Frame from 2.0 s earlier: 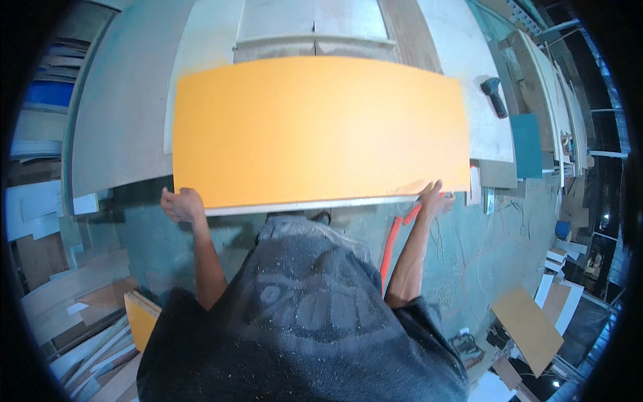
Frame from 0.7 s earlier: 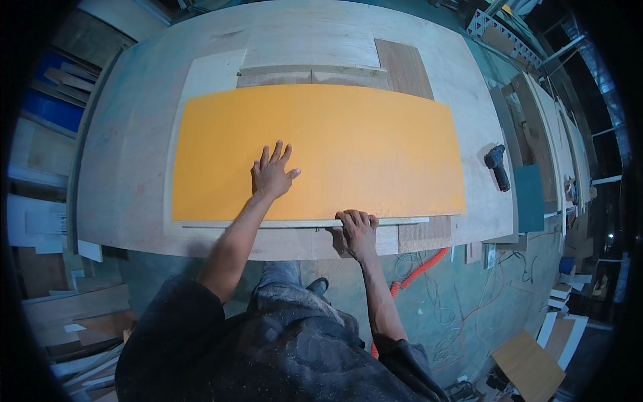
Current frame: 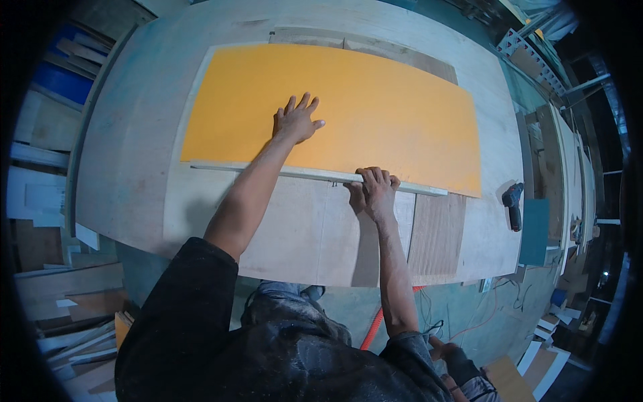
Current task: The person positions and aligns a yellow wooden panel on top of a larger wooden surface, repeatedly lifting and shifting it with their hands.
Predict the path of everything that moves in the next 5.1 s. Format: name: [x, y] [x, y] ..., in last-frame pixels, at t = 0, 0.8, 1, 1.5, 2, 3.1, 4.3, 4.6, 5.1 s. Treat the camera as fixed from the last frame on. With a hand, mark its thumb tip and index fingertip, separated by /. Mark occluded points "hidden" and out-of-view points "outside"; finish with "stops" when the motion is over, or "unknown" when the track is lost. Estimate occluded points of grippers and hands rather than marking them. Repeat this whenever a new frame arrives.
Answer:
yellow wooden panel: [337, 111] [339, 54] [336, 64] [335, 157] [326, 248] [320, 234] [332, 239] [323, 248] [331, 226]
wooden table saw sled with fences: [323, 176] [335, 113] [332, 125] [325, 224] [316, 293] [307, 292] [314, 295] [308, 298] [313, 290]
left hand: [322, 123]/[315, 99] [331, 67]/[324, 50] [330, 76]/[322, 57] [319, 177]/[311, 147] [309, 269]/[300, 239] [178, 261]/[177, 258] [187, 265]/[181, 265] [280, 251]/[269, 226] unknown
right hand: [356, 184]/[360, 171] [362, 112]/[367, 104] [363, 126]/[367, 116] [352, 241]/[355, 228] [336, 323]/[341, 312] [439, 284]/[431, 279] [438, 295]/[435, 293] [343, 320]/[356, 305] [336, 308]/[340, 291]

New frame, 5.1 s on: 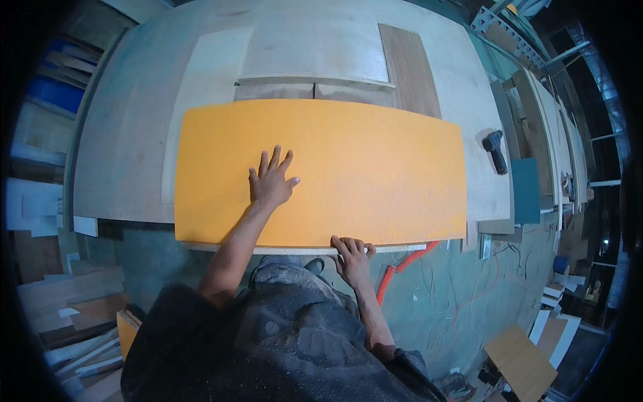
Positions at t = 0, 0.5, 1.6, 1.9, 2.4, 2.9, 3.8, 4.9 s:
yellow wooden panel: [320, 172] [317, 121] [312, 35] [313, 33] [312, 81] [311, 178] [319, 191] [318, 193]
wooden table saw sled with fences: [309, 251] [307, 195] [310, 83] [312, 77] [311, 147] [303, 253] [308, 269] [308, 269]
right hand: [333, 256]/[335, 236] [333, 199]/[336, 181] [332, 83]/[337, 74] [333, 77]/[336, 70] [333, 150]/[336, 138] [331, 260]/[333, 245] [434, 235]/[427, 230] [441, 243]/[433, 238]

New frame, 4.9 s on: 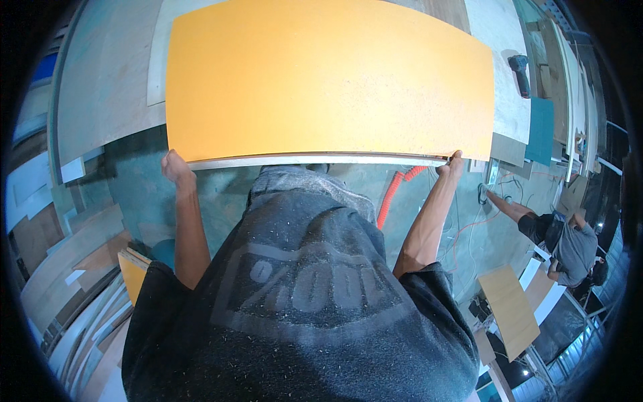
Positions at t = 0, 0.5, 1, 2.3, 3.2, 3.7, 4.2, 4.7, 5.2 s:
yellow wooden panel: [330, 76] [333, 78] [333, 79] [340, 43] outside outside outside [329, 1] [330, 66]
wooden table saw sled with fences: [318, 160] [318, 160] [318, 160] [316, 126] [323, 9] outside outside [316, 66] [312, 155]
left hand: [172, 149]/[174, 149] [174, 149]/[178, 149] [173, 146]/[179, 150] [307, 63]/[299, 37] outside unknown
right hand: [459, 150]/[451, 143] [462, 153]/[454, 148] [462, 153]/[456, 148] [353, 135]/[355, 118] [360, 18]/[360, 10] outside outside [355, 81]/[358, 70] [352, 162]/[357, 148]

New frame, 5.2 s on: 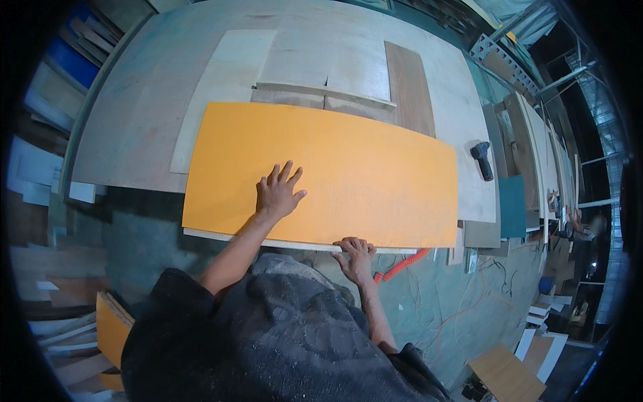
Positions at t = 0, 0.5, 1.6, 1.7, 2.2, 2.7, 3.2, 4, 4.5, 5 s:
yellow wooden panel: [321, 175] [319, 174] [321, 181] [323, 180] [324, 182] [322, 184] [319, 183] [333, 179] [341, 137] [342, 98]
wooden table saw sled with fences: [301, 245] [303, 247] [303, 247] [303, 247] [303, 247] [303, 247] [303, 247] [305, 248] [314, 196] [319, 147]
left hand: [304, 194]/[300, 170] [185, 211]/[182, 211] [184, 215]/[189, 224] [185, 214]/[189, 223] [186, 216]/[189, 225] [184, 216]/[188, 226] [184, 215]/[189, 227] [300, 187]/[294, 163] unknown
right hand: [333, 255]/[338, 244] [421, 234]/[419, 232] [428, 237]/[420, 234] [429, 238]/[421, 235] [428, 239]/[420, 235] [429, 239]/[420, 234] [427, 240]/[419, 237] [328, 256]/[331, 242] [332, 208]/[335, 194] [336, 156]/[339, 146]

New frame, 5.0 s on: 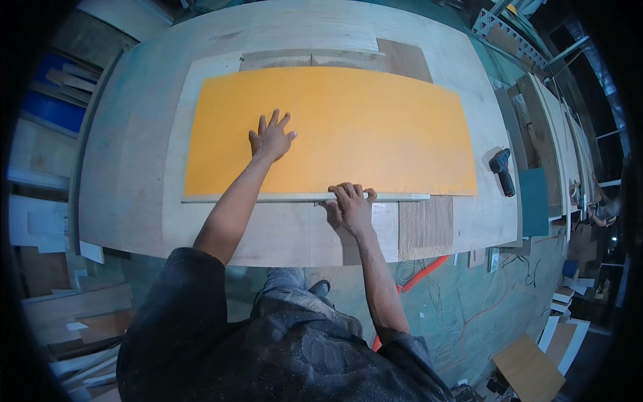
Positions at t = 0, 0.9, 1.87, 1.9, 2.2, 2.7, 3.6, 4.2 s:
yellow wooden panel: [330, 127] [320, 58] [325, 188] [325, 196] [330, 222] [331, 215] [324, 219] [324, 221]
wooden table saw sled with fences: [307, 197] [308, 105] [305, 266] [304, 273] [306, 297] stops
left hand: [292, 134]/[285, 114] [299, 61]/[293, 49] [297, 196]/[287, 173] [297, 205]/[286, 181] [298, 233]/[287, 208] [191, 264]/[184, 266] [188, 271]/[191, 269] [190, 272]/[196, 271]
right hand: [329, 202]/[332, 189] [329, 108]/[332, 100] [333, 268]/[335, 254] [333, 275]/[334, 262] [332, 301]/[335, 289] [435, 269]/[432, 267] [436, 259]/[432, 254] [441, 263]/[434, 259]

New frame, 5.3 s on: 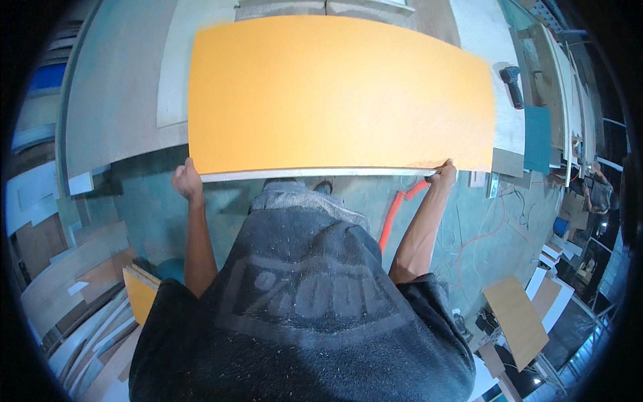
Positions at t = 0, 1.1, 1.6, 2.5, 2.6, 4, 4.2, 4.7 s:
yellow wooden panel: [342, 92] [347, 46] [340, 8] outside outside [341, 90] [341, 94] [331, 97]
wooden table saw sled with fences: [318, 172] [316, 124] [317, 74] outside outside [315, 169] stops
left hand: [188, 161]/[191, 175] [301, 59]/[294, 36] [303, 18]/[296, 1] outside outside [308, 107]/[296, 80] [292, 112]/[281, 90] [183, 159]/[185, 164]
right hand: [447, 155]/[443, 154] [354, 128]/[355, 112] [353, 75]/[354, 62] outside outside [355, 179]/[356, 166] [366, 176]/[371, 165] [442, 150]/[435, 147]

